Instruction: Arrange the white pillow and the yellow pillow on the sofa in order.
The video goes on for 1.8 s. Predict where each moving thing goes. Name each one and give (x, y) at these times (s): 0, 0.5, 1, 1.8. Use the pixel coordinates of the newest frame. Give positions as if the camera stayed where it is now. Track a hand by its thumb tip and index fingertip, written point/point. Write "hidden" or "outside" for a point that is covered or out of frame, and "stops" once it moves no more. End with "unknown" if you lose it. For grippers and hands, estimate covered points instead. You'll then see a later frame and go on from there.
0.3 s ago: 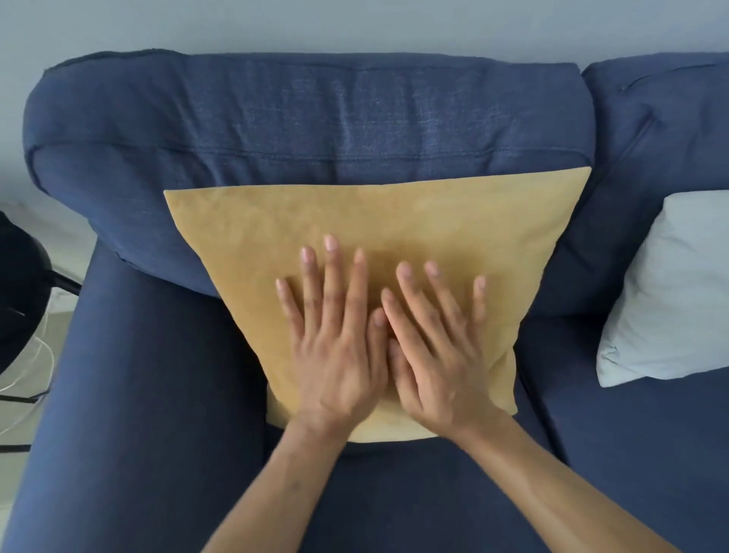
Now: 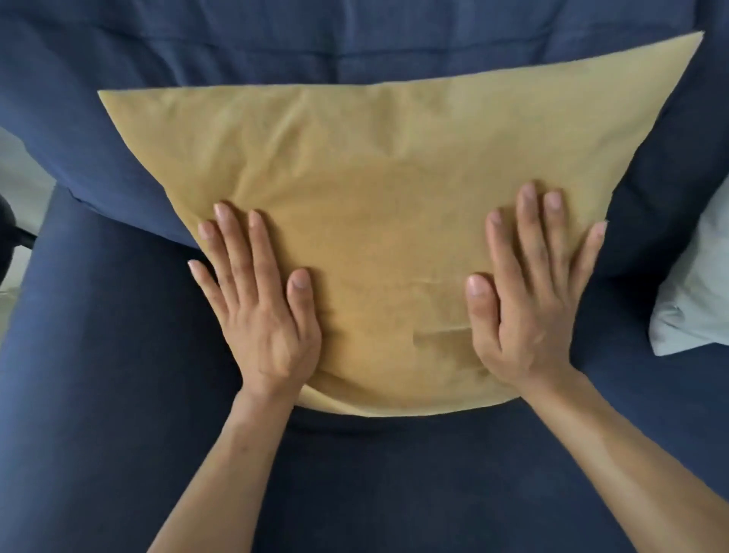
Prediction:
yellow pillow: (401, 234) (384, 234) (381, 242) (405, 242)
left hand: (288, 266)/(240, 220) (356, 339)/(303, 292) (268, 329)/(226, 287) (229, 97)/(221, 120)
right hand: (485, 264)/(505, 206) (404, 357)/(426, 301) (499, 305)/(540, 256) (537, 84)/(538, 87)

